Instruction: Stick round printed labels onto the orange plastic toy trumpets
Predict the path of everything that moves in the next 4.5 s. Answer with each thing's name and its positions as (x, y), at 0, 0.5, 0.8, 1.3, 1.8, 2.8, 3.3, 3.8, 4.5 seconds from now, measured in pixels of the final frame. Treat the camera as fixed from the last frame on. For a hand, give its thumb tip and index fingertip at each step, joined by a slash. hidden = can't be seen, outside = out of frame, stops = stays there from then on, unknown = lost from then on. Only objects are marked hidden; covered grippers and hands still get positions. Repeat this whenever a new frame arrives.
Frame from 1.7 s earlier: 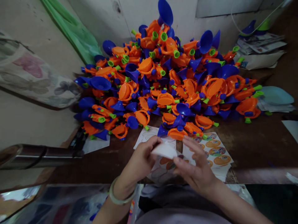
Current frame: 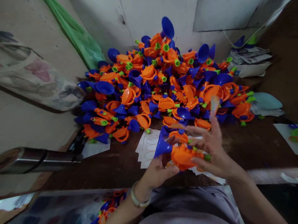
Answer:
orange and blue toy trumpet: (182, 156) (170, 152) (170, 152) (173, 151) (173, 151) (172, 152) (175, 153) (176, 153) (178, 156)
orange oval barcode label: (177, 126) (176, 155) (174, 156) (176, 155) (178, 155) (176, 155) (177, 157) (177, 157) hidden
oval cartoon label: (215, 106) (196, 118) (193, 119) (194, 121) (193, 121) (193, 122) (196, 121) (194, 127) (191, 134)
left hand: (180, 166)/(179, 144) (174, 166)/(165, 142) (174, 165)/(166, 144) (176, 163)/(167, 145) (172, 164)/(166, 144) (173, 163)/(168, 145) (174, 162)/(168, 149) (173, 163)/(167, 148) (185, 169)/(173, 141)
right hand: (190, 152)/(212, 117) (184, 148)/(204, 124) (182, 150)/(202, 126) (181, 149)/(203, 127) (182, 147)/(200, 126) (181, 150)/(203, 129) (182, 147)/(184, 149) unknown

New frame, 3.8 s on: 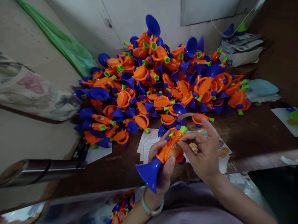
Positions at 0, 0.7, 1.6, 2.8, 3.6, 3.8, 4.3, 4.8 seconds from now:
orange and blue toy trumpet: (171, 147) (171, 150) (166, 148) (168, 150) (134, 157) (134, 157) (113, 162) (113, 162)
mostly used label sheet: (149, 147) (149, 147) (149, 147) (149, 147) (161, 150) (161, 150) (167, 164) (164, 166)
oval cartoon label: (187, 120) (184, 127) (172, 152) (172, 151) (138, 157) (130, 159) (112, 163) (112, 163)
orange oval barcode label: hidden hidden hidden hidden (169, 157) (168, 158) (177, 172) (177, 175)
oval cartoon label: hidden hidden hidden hidden (168, 149) (168, 150) (173, 160) (170, 171)
left hand: (170, 157)/(164, 144) (183, 162)/(169, 137) (174, 162)/(165, 140) (166, 161)/(161, 145) (159, 162)/(161, 154) (157, 163)/(161, 156) (151, 154)/(152, 145) (162, 147)/(158, 159)

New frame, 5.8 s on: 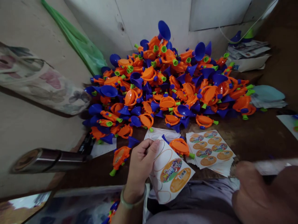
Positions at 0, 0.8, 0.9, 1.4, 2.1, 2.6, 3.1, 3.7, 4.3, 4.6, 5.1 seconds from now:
orange and blue toy trumpet: (179, 147) (179, 147) (179, 147) (179, 147) (179, 147) (178, 147) (190, 140) (170, 151) (173, 150) (173, 149) (174, 148)
mostly used label sheet: (169, 172) (168, 169) (167, 169) (162, 168) (159, 169) (145, 165) (167, 146) (152, 144) stops
orange oval barcode label: (180, 180) (180, 181) (179, 178) (175, 171) hidden hidden hidden (194, 128) (178, 153) stops
oval cartoon label: (171, 170) (172, 171) (172, 171) (176, 165) (181, 157) (181, 128) (209, 110) (218, 106) (197, 116) (196, 118) (193, 117)
left hand: (158, 142)/(155, 155) (160, 143)/(156, 156) (160, 145)/(155, 159) (150, 141)/(146, 155) (152, 146)/(147, 159) (145, 141)/(140, 151) (172, 131)/(172, 130) (170, 151)/(164, 141) (180, 167)/(168, 146) (179, 161)/(168, 145) (176, 158)/(167, 144)

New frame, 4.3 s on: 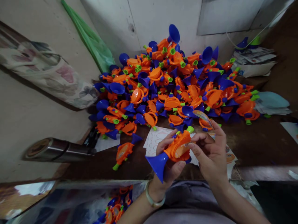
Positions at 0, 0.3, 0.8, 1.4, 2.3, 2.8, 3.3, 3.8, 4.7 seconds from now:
orange and blue toy trumpet: (178, 147) (179, 146) (179, 145) (178, 145) (185, 136) (175, 144) (175, 143) (175, 141) (123, 162)
sheet of oval printed labels: (228, 156) (228, 156) (228, 156) (228, 156) (228, 156) (228, 156) (228, 156) (228, 156) (210, 149)
oval cartoon label: (203, 116) (201, 118) (199, 117) (199, 117) (206, 122) (179, 150) (178, 148) (178, 146) (124, 164)
left hand: (185, 163)/(174, 143) (183, 158)/(173, 142) (181, 155)/(172, 141) (179, 154)/(173, 144) (185, 159)/(174, 137) (175, 154)/(166, 133) (177, 155)/(170, 134) (176, 151)/(170, 133) (121, 158)/(121, 153)
right hand: (189, 142)/(209, 122) (189, 142)/(209, 123) (189, 141)/(207, 122) (188, 140)/(207, 121) (187, 147)/(207, 130) (182, 141)/(184, 142) (181, 141)/(183, 140) (181, 139)/(182, 139) (206, 161)/(202, 151)

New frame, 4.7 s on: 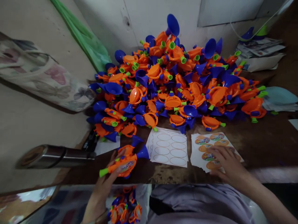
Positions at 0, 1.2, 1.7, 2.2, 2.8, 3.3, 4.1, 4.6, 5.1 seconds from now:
sheet of oval printed labels: (214, 150) (215, 156) (212, 169) (217, 151) (212, 162) (214, 173) (212, 169) (220, 166) (229, 153)
orange oval barcode label: hidden hidden (194, 144) (202, 144) hidden hidden hidden hidden (202, 185)
oval cartoon label: hidden hidden (183, 144) (191, 142) (192, 154) (194, 150) (197, 143) (200, 159) (204, 176)
right hand: (210, 162)/(205, 151) (232, 168)/(223, 172) (218, 169)/(210, 157) (224, 160)/(216, 156) (210, 161)/(204, 153) (207, 161)/(201, 165) (204, 159)/(208, 146) (217, 160)/(214, 156) (214, 183)/(206, 189)

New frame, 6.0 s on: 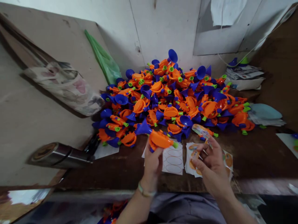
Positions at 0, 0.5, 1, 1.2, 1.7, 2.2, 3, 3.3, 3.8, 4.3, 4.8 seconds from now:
orange and blue toy trumpet: (159, 140) (176, 163) (180, 161) (182, 161) (182, 159) (183, 159) (182, 159) (182, 160) (186, 158) (182, 153) (169, 147)
sheet of oval printed labels: (223, 159) (223, 159) (223, 159) (223, 159) (223, 159) (223, 159) (223, 159) (223, 159) (223, 159) (223, 159) (204, 155)
orange oval barcode label: (195, 158) (188, 163) (194, 161) (193, 161) (194, 163) (195, 161) (187, 163) (186, 163) (187, 160) hidden hidden
oval cartoon label: (201, 131) (191, 130) (203, 135) (202, 136) (200, 135) (200, 134) (206, 133) (206, 136) (204, 136) hidden hidden
left hand: (164, 142)/(155, 133) (176, 160)/(176, 152) (183, 178)/(177, 155) (189, 188)/(178, 155) (188, 166)/(181, 156) (186, 166)/(181, 155) (183, 168)/(179, 157) (182, 169)/(178, 158) (180, 158)/(181, 149) (177, 159)/(172, 146) (168, 151)/(162, 142)
right hand: (194, 156)/(206, 136) (186, 162)/(197, 136) (191, 160)/(209, 142) (189, 160)/(207, 142) (189, 160)/(206, 143) (190, 159)/(206, 142) (196, 153)/(213, 141) (194, 154)/(210, 141) (198, 149)/(208, 135) (193, 186)/(212, 165) (201, 162)/(217, 149)

